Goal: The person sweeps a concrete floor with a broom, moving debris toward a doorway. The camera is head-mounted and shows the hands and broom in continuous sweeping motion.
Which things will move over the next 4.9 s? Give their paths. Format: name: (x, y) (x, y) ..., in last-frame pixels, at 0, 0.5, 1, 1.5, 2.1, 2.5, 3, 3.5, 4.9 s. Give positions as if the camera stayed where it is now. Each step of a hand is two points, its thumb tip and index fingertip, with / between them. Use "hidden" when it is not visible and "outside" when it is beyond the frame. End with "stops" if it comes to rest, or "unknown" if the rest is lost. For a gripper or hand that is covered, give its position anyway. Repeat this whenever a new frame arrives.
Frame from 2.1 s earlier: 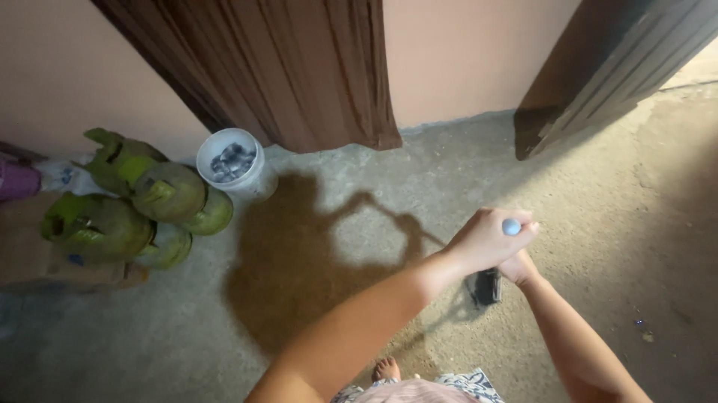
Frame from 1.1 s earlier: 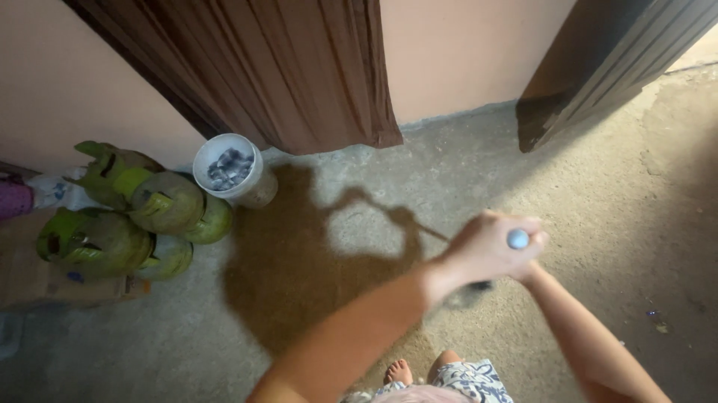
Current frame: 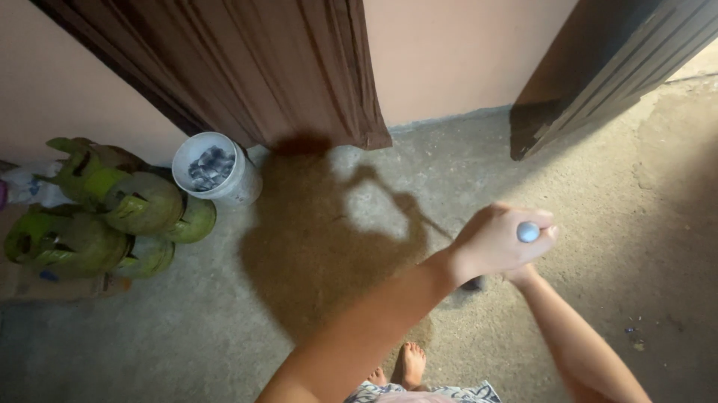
broom with blue-tipped handle: (527, 232) (540, 167) (557, 221) (550, 163) (496, 210) (485, 111) (476, 165) (495, 98) (499, 111)
left hand: (548, 230)/(531, 243) (565, 160)/(540, 186) (586, 211)/(568, 225) (576, 154)/(552, 175) (519, 201)/(515, 205) (493, 95)/(467, 118) (487, 152)/(475, 161) (499, 72)/(475, 97) (517, 84)/(497, 103)
right hand: (479, 242)/(480, 230) (442, 197)/(445, 183) (496, 224)/(497, 211) (446, 193)/(445, 174) (492, 240)/(494, 233) (412, 166)/(412, 149) (457, 184)/(459, 173) (420, 143)/(423, 133) (467, 125)/(458, 117)

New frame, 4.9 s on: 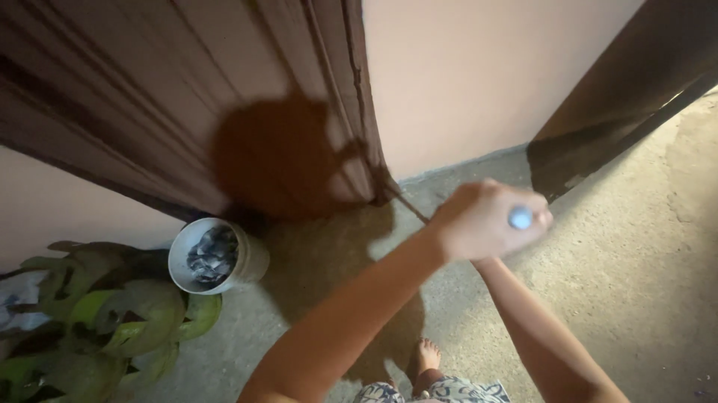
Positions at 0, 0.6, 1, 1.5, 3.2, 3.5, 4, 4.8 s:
broom with blue-tipped handle: (519, 218) (522, 219) (529, 177) (515, 196) (627, 270) (632, 197) (590, 299) outside
left hand: (548, 217)/(524, 235) (543, 211)/(522, 225) (554, 171)/(528, 190) (562, 198)/(549, 213) (689, 284)/(660, 282) outside/(685, 211) (675, 333)/(679, 326) outside
right hand: (477, 212)/(466, 203) (461, 206)/(457, 205) (450, 181)/(445, 184) (493, 211)/(495, 220) (586, 239)/(591, 259) (558, 205)/(559, 214) (571, 298)/(574, 290) outside

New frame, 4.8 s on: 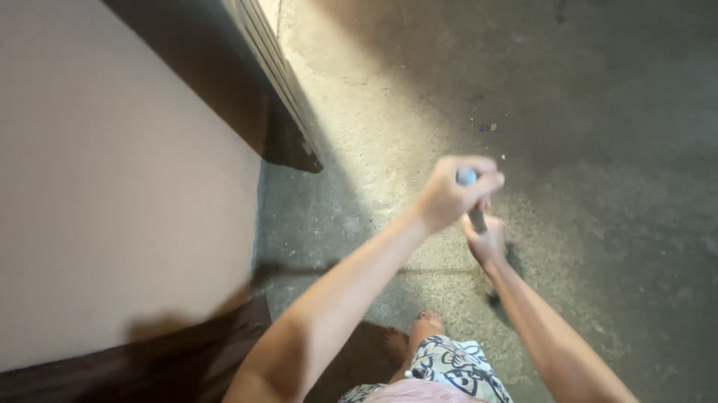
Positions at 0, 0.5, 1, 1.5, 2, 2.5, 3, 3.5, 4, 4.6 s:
broom with blue-tipped handle: (467, 178) (561, 195) (533, 180) (589, 179) (533, 152) (520, 114) (477, 146) (349, 114) (265, 144) (127, 141)
left hand: (501, 183)/(488, 202) (589, 203)/(560, 213) (586, 194)/(564, 209) (652, 188)/(611, 203) (587, 163)/(569, 178) (583, 113)/(568, 135) (504, 146)/(503, 151) (349, 113)/(342, 141) (226, 148)/(221, 173) outside/(23, 170)
right hand: (466, 218)/(470, 229) (515, 168)/(502, 165) (495, 224)/(498, 226) (517, 173)/(511, 174) (496, 202)/(498, 210) (471, 162)/(476, 174) (420, 145)/(426, 156) (348, 180)/(358, 187) (287, 139)/(284, 141) (192, 123)/(187, 130)

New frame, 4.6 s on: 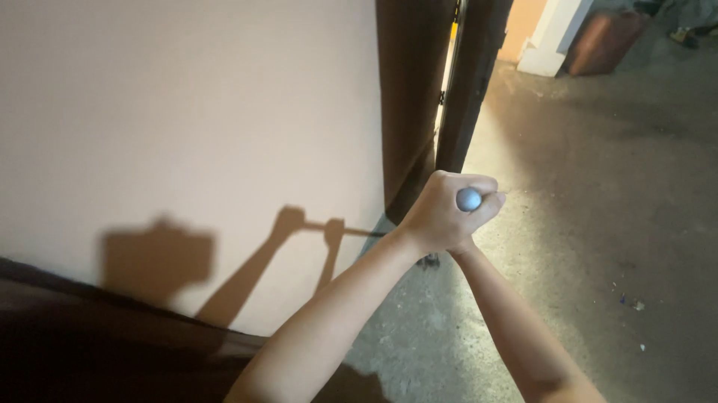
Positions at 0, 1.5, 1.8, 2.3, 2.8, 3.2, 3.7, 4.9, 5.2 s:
broom with blue-tipped handle: (469, 199) (496, 220) (456, 204) (442, 221) (438, 234) (421, 233) (449, 249) (417, 226) (412, 222)
left hand: (503, 196)/(488, 212) (511, 214)/(496, 233) (479, 193)/(465, 218) (452, 216)/(451, 228) (448, 230)/(437, 248) (440, 233)/(439, 242) (453, 251)/(447, 261) (424, 229)/(414, 243) (419, 217)/(402, 232)
right hand: (470, 195)/(462, 197) (438, 238)/(434, 222) (419, 237)/(417, 218) (387, 255)/(385, 236) (363, 260)/(362, 241) (405, 262)/(411, 234) (392, 238)/(392, 240) (398, 238)/(408, 221) (390, 207)/(386, 200)

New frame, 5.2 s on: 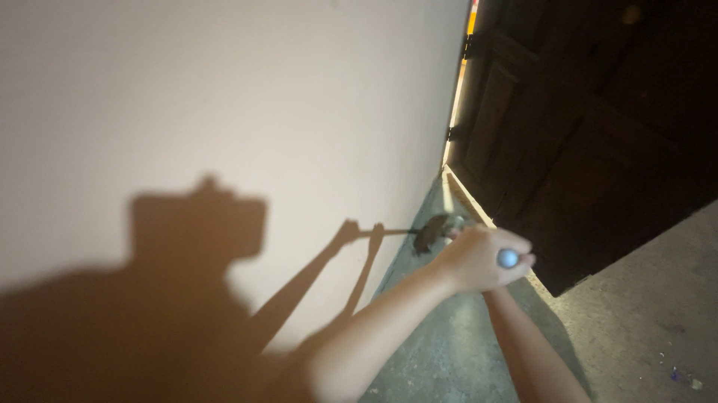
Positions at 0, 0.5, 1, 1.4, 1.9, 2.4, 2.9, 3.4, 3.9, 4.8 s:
broom with blue-tipped handle: (507, 259) (496, 260) (496, 258) (497, 271) (471, 231) (474, 272) (443, 255) (419, 252) (430, 251) (436, 269)
left hand: (532, 258)/(507, 272) (522, 270)/(505, 287) (518, 256)/(496, 269) (507, 270)/(494, 280) (489, 221)/(478, 232) (487, 266)/(470, 280) (452, 238)/(443, 246) (425, 235)/(419, 246) (432, 234)/(424, 242) (440, 262)/(430, 273)
right hand: (471, 237)/(465, 228) (468, 274)/(474, 258) (447, 215)/(445, 224) (489, 260)/(479, 265) (469, 211)/(451, 216) (497, 259)/(477, 275) (433, 225)/(416, 227) (419, 250)/(420, 253) (411, 226)/(411, 229) (419, 240)/(417, 248)

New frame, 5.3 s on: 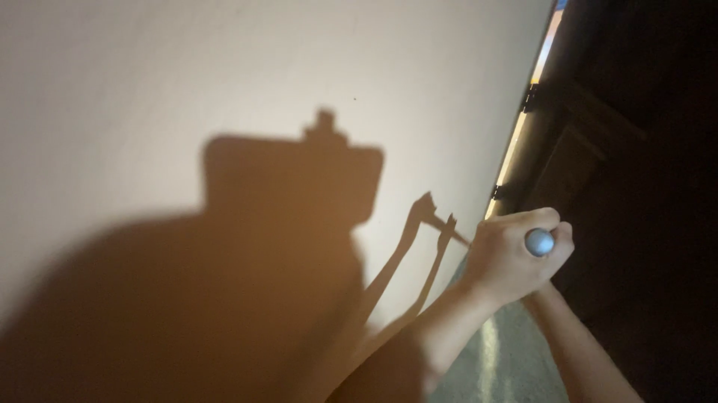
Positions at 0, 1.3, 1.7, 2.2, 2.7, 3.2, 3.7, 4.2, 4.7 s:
broom with blue-tipped handle: (538, 242) (601, 273) (619, 299) (646, 305) (617, 289) (642, 332) (705, 312) outside outside
left hand: (564, 230)/(542, 250) (643, 282)/(621, 291) (639, 299)/(623, 300) (674, 313)/(649, 315) (669, 295)/(640, 299) (669, 341)/(647, 342) outside outside outside
right hand: (542, 229)/(524, 241) (664, 290)/(635, 304) (587, 272)/(568, 269) (597, 273)/(581, 263) (601, 300)/(596, 299) (602, 292)/(592, 290) (659, 293)/(639, 284) (667, 362)/(660, 356) (673, 360)/(671, 347)

